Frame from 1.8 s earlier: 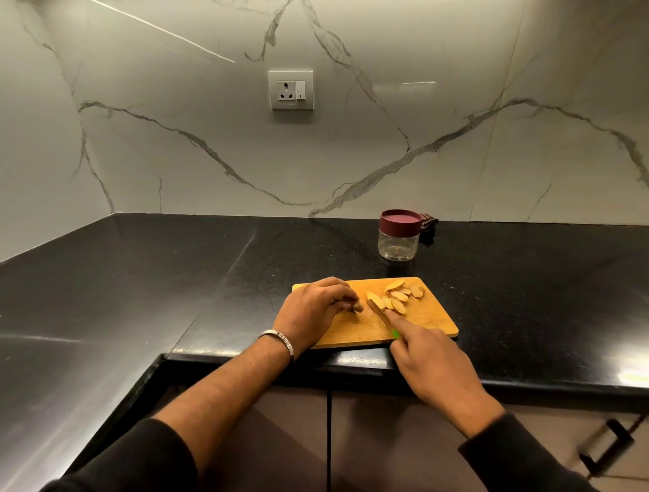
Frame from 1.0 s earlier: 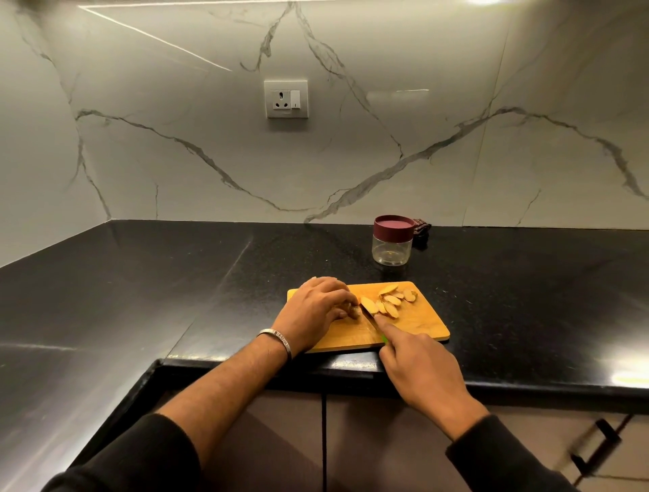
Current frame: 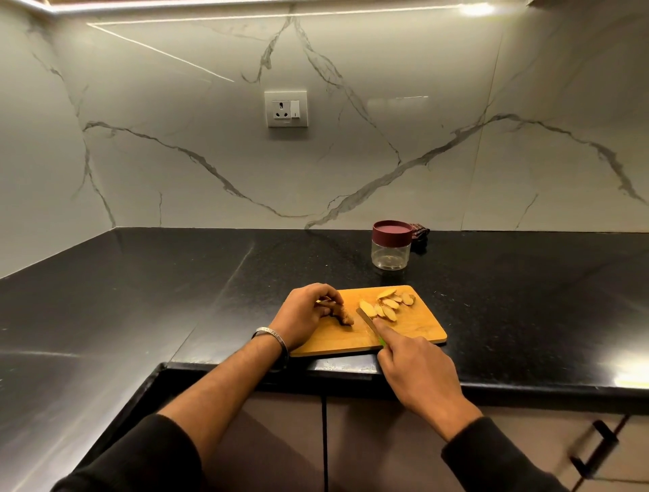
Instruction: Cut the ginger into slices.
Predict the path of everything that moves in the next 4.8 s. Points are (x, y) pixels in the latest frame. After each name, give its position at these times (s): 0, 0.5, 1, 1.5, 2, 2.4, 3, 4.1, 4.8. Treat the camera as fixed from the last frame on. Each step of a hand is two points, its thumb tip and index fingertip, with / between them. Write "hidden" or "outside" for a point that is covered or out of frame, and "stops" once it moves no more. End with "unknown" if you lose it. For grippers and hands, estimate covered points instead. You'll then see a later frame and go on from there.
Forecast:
green-handled knife: (370, 324) (370, 323) (370, 325) (369, 324) (364, 325) (362, 322) (349, 315) (352, 321) (351, 314)
left hand: (326, 307)/(340, 300) (341, 302)/(340, 293) (339, 319)/(345, 297) (343, 316)/(344, 304) (346, 313)/(345, 306) (344, 313)/(343, 310) stops
right hand: (382, 332)/(377, 298) (381, 333)/(377, 299) (381, 333)/(376, 297) (380, 334)/(377, 300) (372, 337)/(371, 301) (368, 335)/(368, 299) (350, 334)/(353, 295) (361, 343)/(357, 304) (358, 333)/(357, 296)

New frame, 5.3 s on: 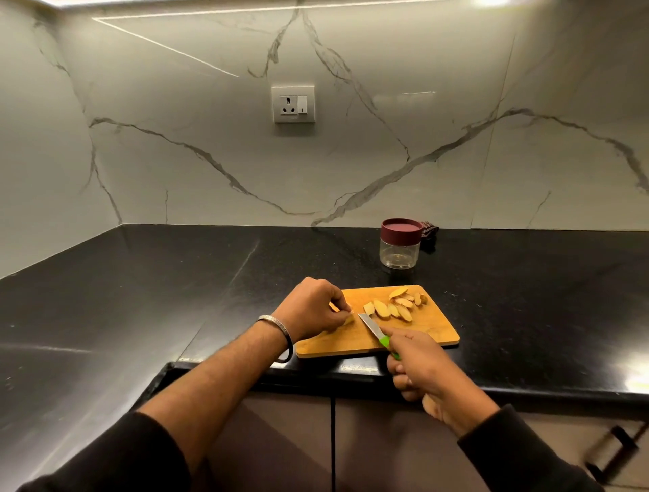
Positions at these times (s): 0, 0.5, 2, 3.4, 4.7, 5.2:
green-handled knife: (375, 330) (361, 318) (359, 325) (369, 324) (354, 323) (372, 322)
right hand: (394, 340)/(373, 339) (368, 333)/(365, 296) (369, 345)/(361, 307) (375, 338)/(373, 300) (359, 347)/(356, 306) (379, 341)/(378, 300)

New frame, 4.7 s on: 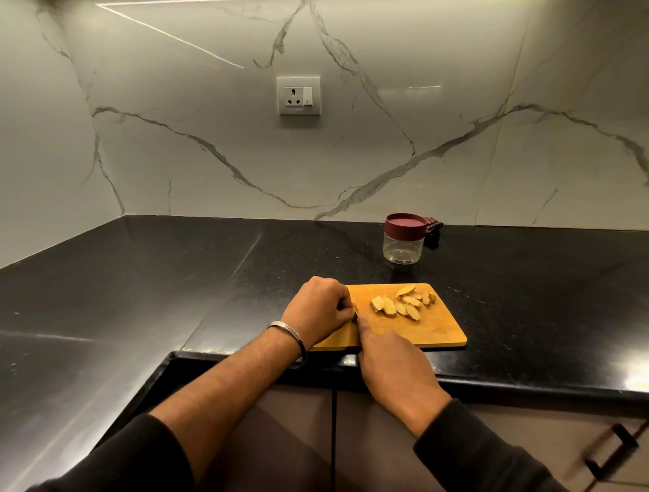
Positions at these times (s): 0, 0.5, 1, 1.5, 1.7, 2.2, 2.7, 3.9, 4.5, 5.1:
green-handled knife: (357, 317) (375, 316) (378, 328) (370, 326) (372, 325) (369, 320) (361, 315) (363, 321) (385, 328) (367, 316)
right hand: (362, 340)/(360, 300) (382, 335)/(382, 294) (382, 340)/(381, 301) (377, 344)/(377, 304) (378, 342)/(377, 302) (374, 339)/(376, 299) (366, 338)/(368, 295) (373, 345)/(371, 305) (400, 340)/(386, 318) (374, 336)/(374, 295)

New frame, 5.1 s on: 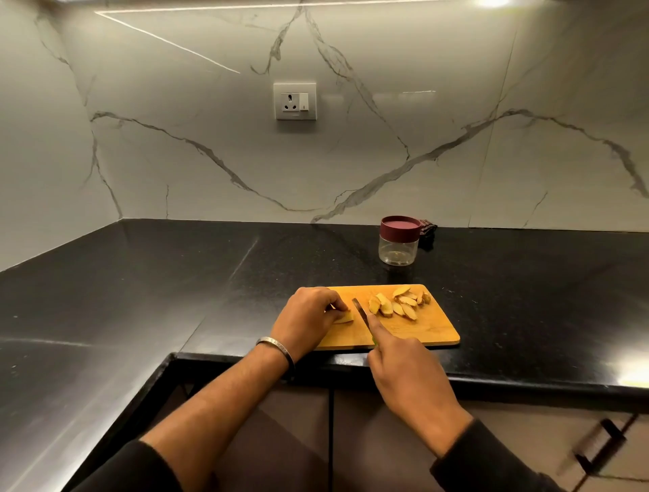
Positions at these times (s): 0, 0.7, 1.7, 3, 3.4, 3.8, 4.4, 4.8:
green-handled knife: (363, 315) (363, 318) (354, 316) (376, 326) (380, 326) (375, 323) (356, 315) (353, 314)
right hand: (369, 335)/(369, 295) (368, 337)/(370, 297) (361, 342)/(361, 298) (388, 337)/(375, 316) (388, 341)/(381, 309) (383, 337)/(377, 301) (364, 334)/(364, 294) (358, 340)/(361, 296)

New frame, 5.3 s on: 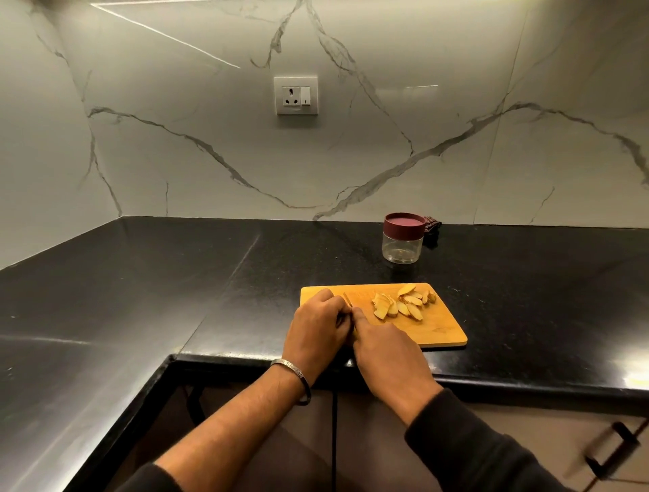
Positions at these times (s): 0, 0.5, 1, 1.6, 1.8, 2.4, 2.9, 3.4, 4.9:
green-handled knife: (350, 306) (363, 322) (374, 322) (372, 325) (372, 326) (369, 317) (378, 324) (372, 333) (359, 316)
left hand: (347, 311)/(342, 319) (351, 313)/(345, 317) (351, 313)/(346, 316) (352, 314)/(346, 315) (351, 316)/(347, 312) (345, 315)/(351, 305) (342, 309)/(354, 310) (350, 320)/(359, 310) (349, 319)/(349, 316)
right hand: (354, 327)/(354, 291) (376, 344)/(370, 305) (383, 339)/(381, 296) (380, 344)/(379, 303) (379, 344)/(380, 303) (372, 338)/(378, 294) (387, 341)/(386, 299) (381, 350)/(377, 312) (363, 339)/(366, 297)

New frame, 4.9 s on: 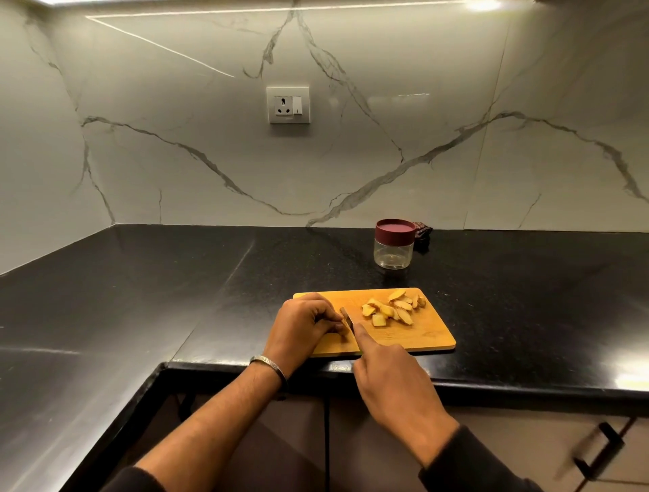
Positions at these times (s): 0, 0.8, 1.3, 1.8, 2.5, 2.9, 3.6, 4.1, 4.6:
green-handled knife: (349, 322) (345, 317) (346, 325) (361, 346) (377, 332) (384, 331) (449, 320) stops
ginger end slice with skin: hidden hidden hidden (353, 325) (353, 325) (364, 324) (398, 276) (420, 289) (416, 290)
left hand: (340, 324)/(340, 321) (339, 324)/(338, 323) (340, 323)/(338, 323) (340, 323)/(336, 322) (352, 322)/(344, 307) (359, 317)/(358, 314) (389, 271)/(392, 269) (414, 281)/(416, 283) (414, 290)/(409, 282)
right hand: (353, 344)/(356, 303) (350, 341)/(351, 301) (352, 349)/(351, 309) (371, 366)/(358, 331) (383, 352)/(375, 313) (393, 353)/(389, 316) (453, 346)/(456, 310) stops

